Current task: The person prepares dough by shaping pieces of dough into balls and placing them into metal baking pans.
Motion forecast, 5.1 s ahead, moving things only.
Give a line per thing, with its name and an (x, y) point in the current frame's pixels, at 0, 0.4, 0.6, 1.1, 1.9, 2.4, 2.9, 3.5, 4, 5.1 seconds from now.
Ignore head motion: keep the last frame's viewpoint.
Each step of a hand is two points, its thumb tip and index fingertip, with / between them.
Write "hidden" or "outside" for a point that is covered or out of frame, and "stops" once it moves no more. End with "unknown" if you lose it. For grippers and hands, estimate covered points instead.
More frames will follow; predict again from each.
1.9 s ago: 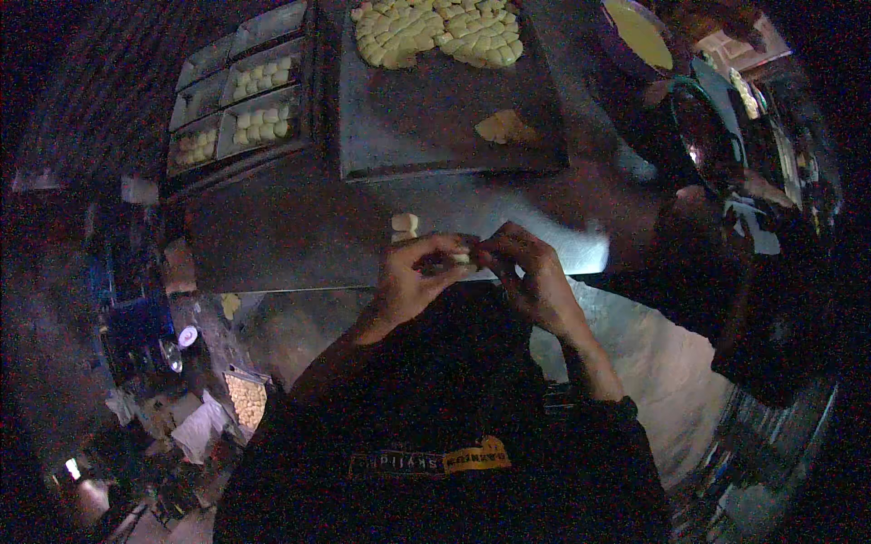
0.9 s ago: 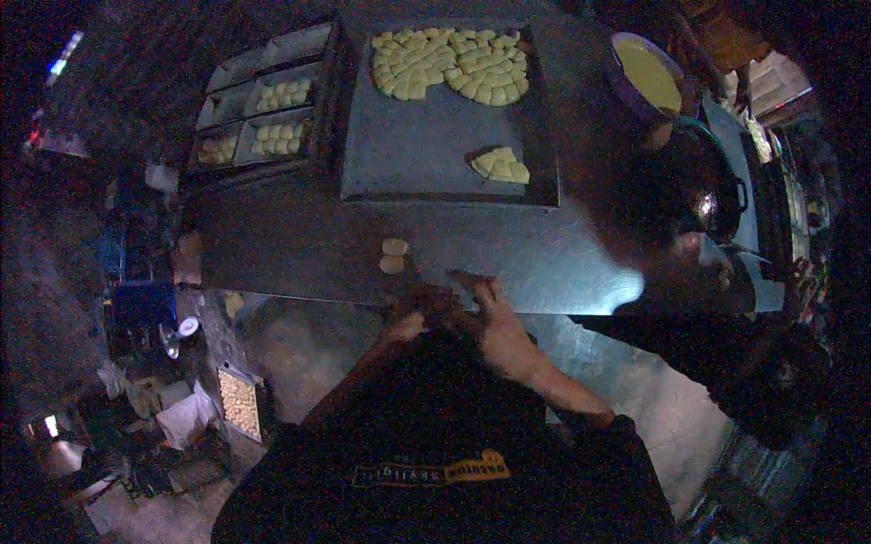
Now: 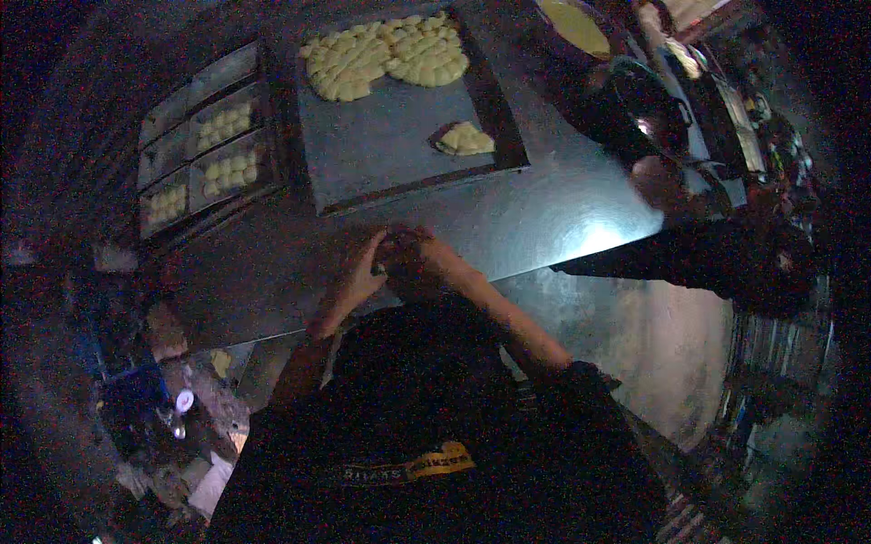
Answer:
pale dough ball: hidden hidden (482, 144) (546, 182) (590, 238) (612, 114) (605, 119) (387, 219) (387, 236) (482, 245)
left hand: (388, 273)/(386, 232) (468, 185)/(471, 159) (469, 165)/(470, 145) (530, 196)/(523, 180) (579, 265)/(554, 196) (487, 237)/(442, 201) (485, 240)/(483, 217) (389, 241)/(378, 219) (401, 257)/(399, 233) (485, 272)/(476, 249)
right hand: (407, 266)/(399, 246) (475, 152)/(471, 137) (482, 153)/(479, 140) (534, 204)/(538, 183) (580, 230)/(558, 233) (611, 117)/(604, 108) (602, 115)/(583, 107) (421, 230)/(398, 215) (422, 253)/(425, 243) (487, 257)/(478, 237)

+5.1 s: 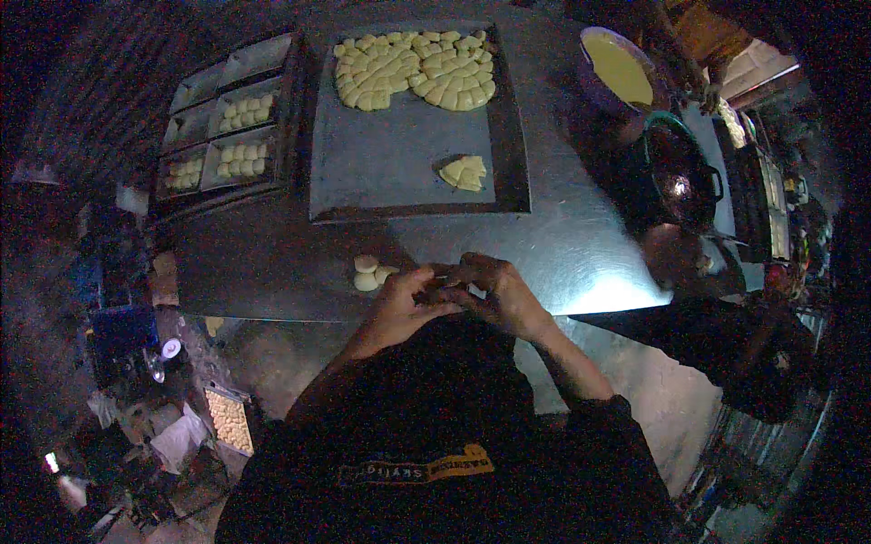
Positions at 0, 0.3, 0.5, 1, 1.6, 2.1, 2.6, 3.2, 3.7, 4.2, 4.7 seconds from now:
pale dough ball: (442, 287) (411, 281) (392, 278) hidden hidden hidden (394, 263) stops
pale dough ball: hidden hidden hidden hidden (468, 183) (472, 193) (504, 260) (472, 341) (647, 165) (651, 176) (430, 236)
left hand: (451, 310)/(449, 284) (386, 288)/(405, 278) (386, 281)/(379, 256) (387, 288)/(377, 250) (407, 255)/(400, 230) (451, 183)/(463, 160) (477, 266)/(481, 246) (489, 351)/(511, 284) (472, 277)/(431, 216) (468, 272)/(464, 233) (426, 248)/(428, 232)
right hand: (452, 298)/(446, 276) (411, 337)/(395, 316) (411, 306)/(398, 289) (390, 271)/(388, 249) (454, 213)/(452, 197) (480, 203)/(482, 194) (499, 272)/(513, 252) (478, 331)/(461, 325) (645, 172)/(650, 158) (649, 171)/(646, 156) (459, 232)/(452, 218)

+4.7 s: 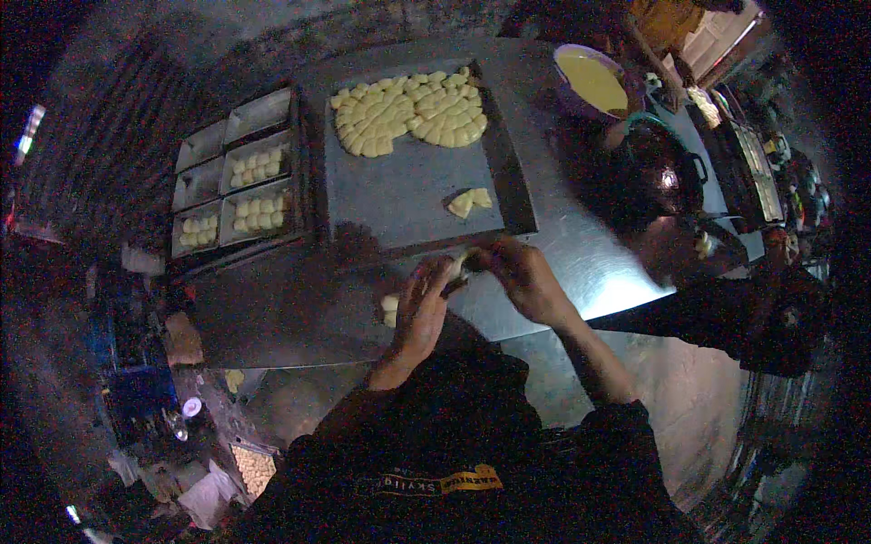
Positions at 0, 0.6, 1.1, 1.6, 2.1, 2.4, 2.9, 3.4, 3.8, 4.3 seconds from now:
pale dough ball: (460, 267) (421, 322) (466, 305) (491, 328) (465, 311) (453, 304) (443, 305) stops
pale dough ball: hidden hidden hidden hidden hidden hidden hidden (498, 214) (544, 259) hidden
left hand: (453, 280)/(451, 264) (416, 300)/(424, 289) (461, 308)/(454, 293) (497, 338)/(484, 305) (434, 336)/(438, 326) (415, 321)/(413, 299) (372, 330)/(374, 314) (482, 239)/(477, 229) (522, 259)/(532, 249) (580, 326)/(593, 298)
right hand: (484, 259)/(474, 248) (457, 331)/(442, 308) (491, 311)/(486, 289) (503, 335)/(494, 321) (474, 361)/(448, 345) (464, 323)/(448, 301) (470, 270)/(467, 252) (500, 211)/(496, 200) (546, 266)/(549, 246) (567, 307)/(570, 292)

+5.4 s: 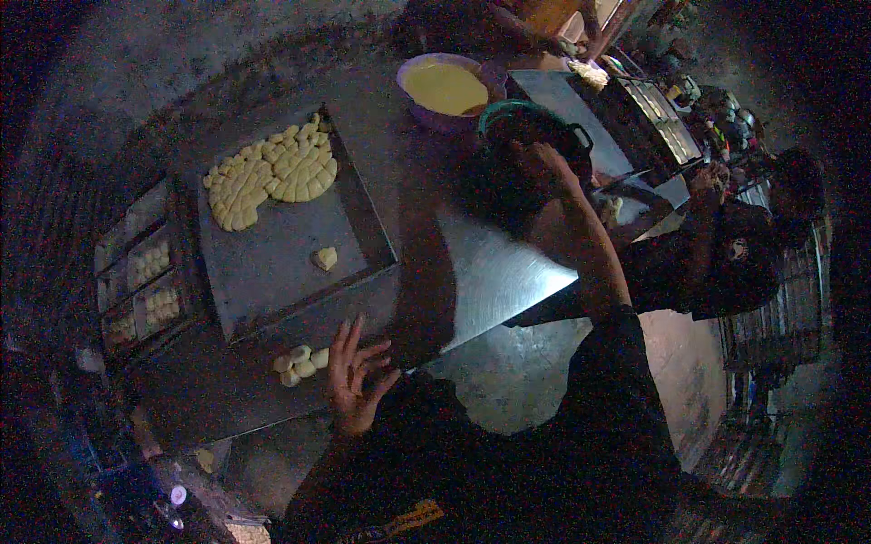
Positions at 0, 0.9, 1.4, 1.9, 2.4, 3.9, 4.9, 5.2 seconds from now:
pale dough ball: (517, 156) (295, 323) (302, 360) (318, 345) (348, 353) (319, 342) stops
pale dough ball: (325, 257) (325, 257) (325, 257) (325, 257) (325, 257) (316, 260) (389, 344) (431, 387)
left hand: (398, 375)/(347, 322) (303, 346)/(302, 330) (294, 347)/(303, 338) (325, 347)/(322, 339) (339, 354)/(336, 335) (241, 371)/(259, 358) (414, 383)/(417, 350) (447, 405)/(451, 335)
right hand: (515, 148)/(522, 159) (310, 334)/(296, 309) (324, 376)/(300, 367) (340, 342)/(332, 327) (359, 355)/(350, 346) (338, 261)/(336, 248) (393, 368)/(387, 354) (432, 384)/(420, 389)

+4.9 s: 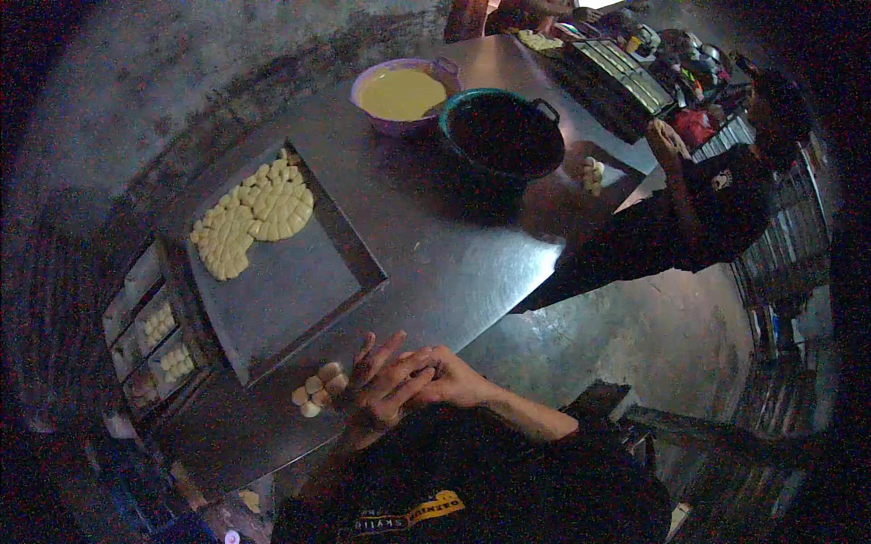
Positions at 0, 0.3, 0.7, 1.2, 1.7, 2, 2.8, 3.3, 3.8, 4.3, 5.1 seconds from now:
pale dough ball: (394, 369) (436, 406) (494, 139) (508, 153) (319, 376) (286, 378) (311, 398) (361, 382) (356, 375) (353, 371) (347, 377)
left hand: (429, 395)/(425, 363) (466, 411)/(455, 343) (437, 374)/(356, 319) (349, 389)/(310, 368) (322, 372)/(330, 358) (313, 385)/(309, 369) (333, 392)/(326, 383) (370, 381)/(366, 358) (365, 392)/(358, 377) (296, 412)/(292, 395) (254, 449)/(259, 434)
right hand: (406, 385)/(398, 372) (445, 396)/(435, 402) (483, 142)/(480, 135) (495, 154)/(485, 142) (338, 338)/(337, 341) (328, 372)/(289, 356) (351, 385)/(333, 373) (387, 377)/(372, 369) (406, 397)/(370, 393) (372, 372)/(354, 354) (254, 253)/(247, 242)

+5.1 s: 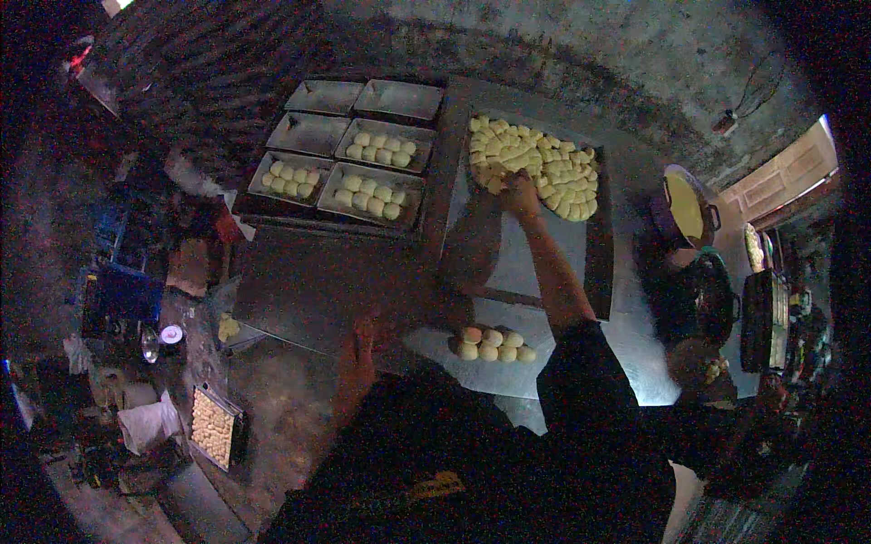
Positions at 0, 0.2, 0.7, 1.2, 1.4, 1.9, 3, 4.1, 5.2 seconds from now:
pale dough ball: (506, 184) (505, 219) (546, 331) (594, 403) (620, 360) (680, 296) (523, 327) (524, 374) (511, 340)
left hand: (372, 330)/(379, 320) (391, 320)/(401, 313) (540, 342)/(543, 319) (598, 420)/(628, 393) (631, 389)/(630, 326) (573, 345)/(555, 307) (521, 339)/(515, 325) (521, 362)/(527, 349) (469, 359)/(465, 334)
right hand: (499, 189)/(501, 176) (504, 225)/(508, 217) (546, 346)/(555, 330) (601, 402)/(596, 405) (637, 359)/(630, 354) (684, 283)/(679, 294) (544, 345)/(535, 319) (533, 385)/(535, 371) (511, 347)/(510, 323)

